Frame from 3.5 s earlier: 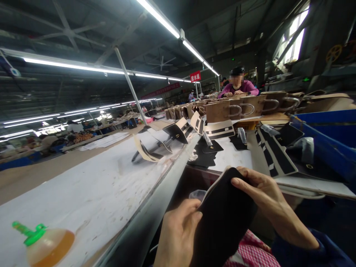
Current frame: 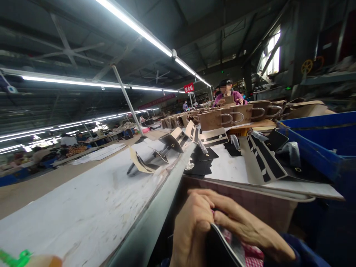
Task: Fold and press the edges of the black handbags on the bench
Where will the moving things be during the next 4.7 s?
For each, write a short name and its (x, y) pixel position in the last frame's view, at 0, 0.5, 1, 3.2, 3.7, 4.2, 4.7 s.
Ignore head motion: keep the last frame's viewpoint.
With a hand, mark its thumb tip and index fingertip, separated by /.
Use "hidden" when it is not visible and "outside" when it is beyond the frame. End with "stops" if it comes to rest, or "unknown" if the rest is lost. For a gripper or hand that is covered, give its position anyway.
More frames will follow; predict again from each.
black and beige handbag panel: (222, 246) (221, 247) (223, 241) (336, 116) hidden hidden hidden
left hand: (203, 222)/(213, 237) (177, 226)/(196, 217) (210, 242)/(206, 217) (136, 213)/(138, 216) (138, 216)/(141, 220) (139, 216)/(142, 221) (152, 213)/(152, 215)

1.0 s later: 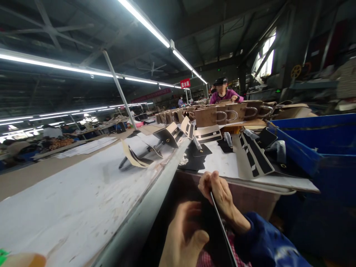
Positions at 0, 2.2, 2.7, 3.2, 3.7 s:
black and beige handbag panel: (218, 230) (325, 115) hidden hidden hidden
left hand: (206, 232)/(201, 208) (129, 206)/(131, 209) (131, 209)/(134, 213) (132, 209)/(135, 214) (146, 206)/(146, 207)
right hand: (210, 171)/(200, 192) (261, 146)/(256, 145) (190, 169)/(191, 165) (193, 166)/(193, 163) (199, 167)/(201, 166)

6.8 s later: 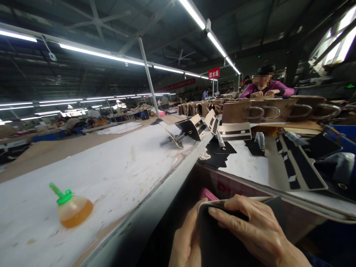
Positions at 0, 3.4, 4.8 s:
black lining sheet: (225, 239) (224, 225) (247, 232)
beige and black handbag panel with handle: (217, 226) (220, 213) (242, 226)
left hand: (203, 216)/(205, 203) (186, 217)/(194, 217) (212, 221)/(224, 212)
right hand: (226, 218)/(209, 208) (212, 200)/(210, 209) (263, 185)/(266, 197)

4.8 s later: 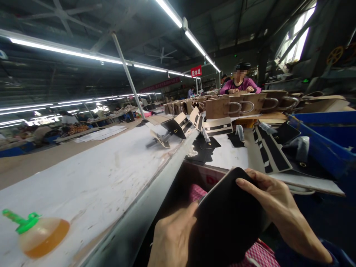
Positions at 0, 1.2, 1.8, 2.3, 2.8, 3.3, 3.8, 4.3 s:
black lining sheet: (225, 221) (243, 217) (245, 222) (255, 230) (252, 227) (252, 230) (256, 232) (198, 225)
beige and black handbag panel with handle: (221, 217) (239, 213) (241, 216) (252, 226) (249, 224) (249, 228) (253, 230) (195, 223)
left hand: (195, 217)/(206, 206) (214, 198)/(220, 186) (221, 201)/(230, 191) unknown
right hand: (237, 175)/(241, 186) (240, 180)/(240, 188) (239, 188)/(242, 195) (253, 194)/(260, 209) (253, 191)/(259, 206) (248, 193)/(254, 207) (252, 188)/(253, 212) (200, 215)/(199, 208)

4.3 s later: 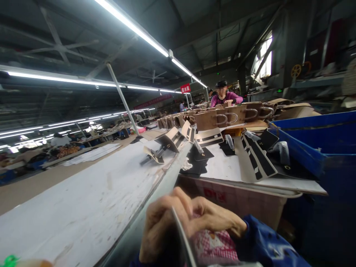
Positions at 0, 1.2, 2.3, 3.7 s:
black lining sheet: (184, 241) (152, 252) (314, 111) hidden
beige and black handbag panel with handle: (181, 239) (152, 252) (314, 111) hidden
black lining sheet: (196, 166) (196, 166) (196, 166) (209, 174)
right hand: (185, 230)/(188, 224) (178, 226)/(182, 216) (259, 126)/(257, 127) (216, 170)/(216, 167)

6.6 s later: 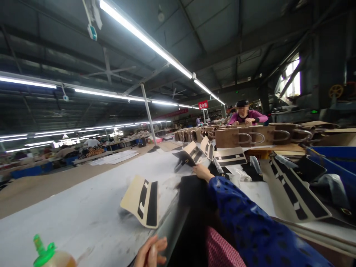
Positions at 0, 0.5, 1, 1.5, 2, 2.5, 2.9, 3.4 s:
beige and black handbag panel with handle: (189, 154) (170, 185) (173, 194) (202, 244) (222, 262) outside outside outside
black lining sheet: (186, 215) (186, 215) (225, 260) outside outside outside outside outside
right hand: (189, 169)/(190, 166) (186, 227)/(179, 219) outside/(184, 262) (231, 228)/(228, 231) (227, 251)/(214, 240) (234, 250)/(217, 243) (234, 250)/(217, 241) (232, 252)/(213, 247)

